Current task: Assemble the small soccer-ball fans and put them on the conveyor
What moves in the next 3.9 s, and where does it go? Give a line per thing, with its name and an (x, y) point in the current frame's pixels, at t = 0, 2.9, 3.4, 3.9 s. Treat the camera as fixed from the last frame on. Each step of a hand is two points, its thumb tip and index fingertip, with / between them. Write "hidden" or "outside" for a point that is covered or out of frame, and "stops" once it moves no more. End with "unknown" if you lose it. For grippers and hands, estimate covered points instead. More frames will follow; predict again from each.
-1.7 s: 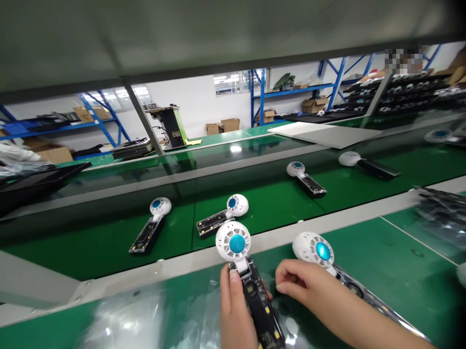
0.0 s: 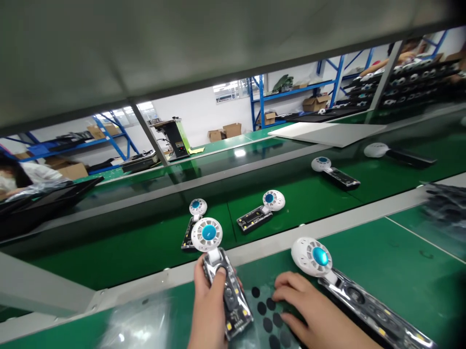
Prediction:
white soccer-ball fan with black handle: (220, 274) (295, 182) stops
white soccer-ball fan with black handle: (261, 210) hidden (280, 297) (241, 243)
right hand: (291, 312)/(272, 305) (277, 299)/(267, 302) (273, 308)/(260, 271) (284, 298)/(272, 289)

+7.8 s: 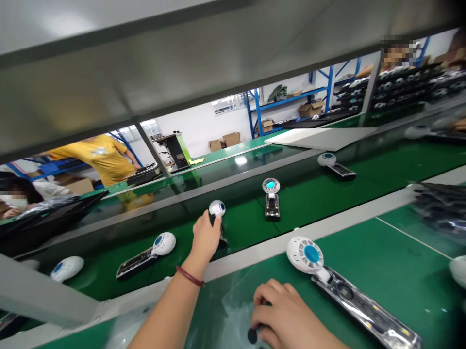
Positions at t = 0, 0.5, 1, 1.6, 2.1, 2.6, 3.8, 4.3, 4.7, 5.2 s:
white soccer-ball fan with black handle: (218, 219) (290, 191) stops
white soccer-ball fan with black handle: (344, 290) (321, 267) (242, 277) (254, 294) (252, 292) (254, 290) (267, 200) stops
white soccer-ball fan with black handle: (147, 255) (147, 255) (147, 255) (147, 255) (147, 255) (147, 255) (219, 239) (218, 282) (221, 279) (229, 275)
left hand: (222, 216)/(221, 213) (315, 245)/(286, 216) (231, 241)/(228, 235) (243, 268)/(238, 260) (244, 270)/(237, 261) (247, 277)/(231, 259) (224, 236)/(232, 247) (225, 274)/(235, 278) (229, 271)/(234, 268) (232, 273)/(234, 267)
right hand: (259, 335)/(252, 333) (251, 326)/(247, 326) outside (270, 307)/(261, 319) (274, 314)/(264, 327) (261, 315)/(256, 277) unknown

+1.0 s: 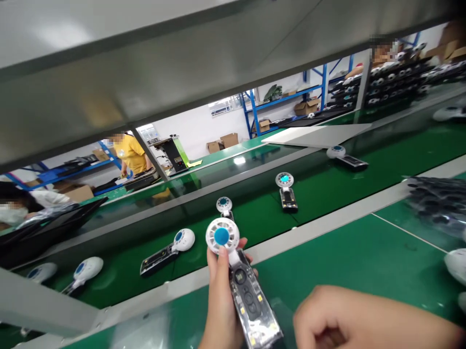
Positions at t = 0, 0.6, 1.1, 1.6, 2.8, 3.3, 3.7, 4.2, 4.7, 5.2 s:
white soccer-ball fan with black handle: (240, 279) (252, 295) (249, 294) (251, 293) (338, 170) stops
white soccer-ball fan with black handle: (168, 252) (168, 252) (168, 252) (168, 252) (217, 242) (216, 285) (219, 282) (227, 278) (227, 272) (228, 270)
left hand: (229, 243)/(227, 238) (242, 270)/(238, 262) (243, 272)/(236, 263) (245, 279)/(230, 261) (222, 239)/(231, 249) (225, 276)/(235, 280) (228, 273)/(234, 270) stops
right hand: outside (269, 308)/(261, 320) (273, 315)/(263, 328) (260, 316)/(255, 278) unknown

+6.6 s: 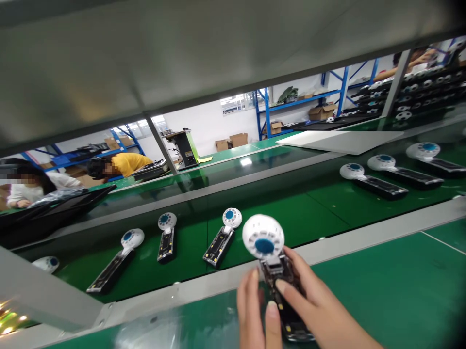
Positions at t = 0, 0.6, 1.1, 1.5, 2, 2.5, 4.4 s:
white soccer-ball fan with black handle: (275, 276) (287, 218) stops
white soccer-ball fan with black handle: (223, 236) (238, 228) (260, 280) (263, 276) (266, 278) (267, 278) (260, 211)
left hand: (257, 290)/(253, 269) (244, 237)/(243, 239) (263, 288)/(268, 295) (289, 311)/(262, 290) (292, 318)/(263, 291) (292, 318)/(265, 293) (268, 210)/(266, 210)
right hand: (280, 277)/(274, 248) outside/(287, 308) outside (295, 292)/(298, 308) (280, 281)/(274, 295) (281, 286)/(279, 304) (308, 320)/(299, 326)

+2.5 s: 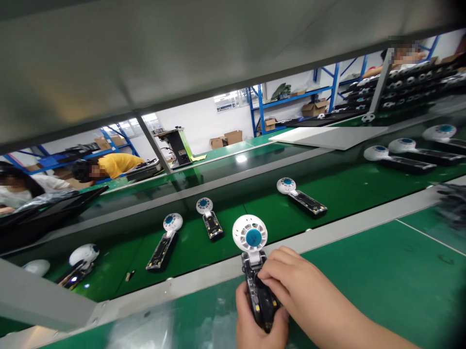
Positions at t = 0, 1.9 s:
white soccer-ball fan with black handle: (256, 269) (252, 207)
left hand: (277, 304)/(255, 283) (258, 205)/(257, 206)
right hand: (268, 275)/(266, 292) (292, 304)/(284, 311)

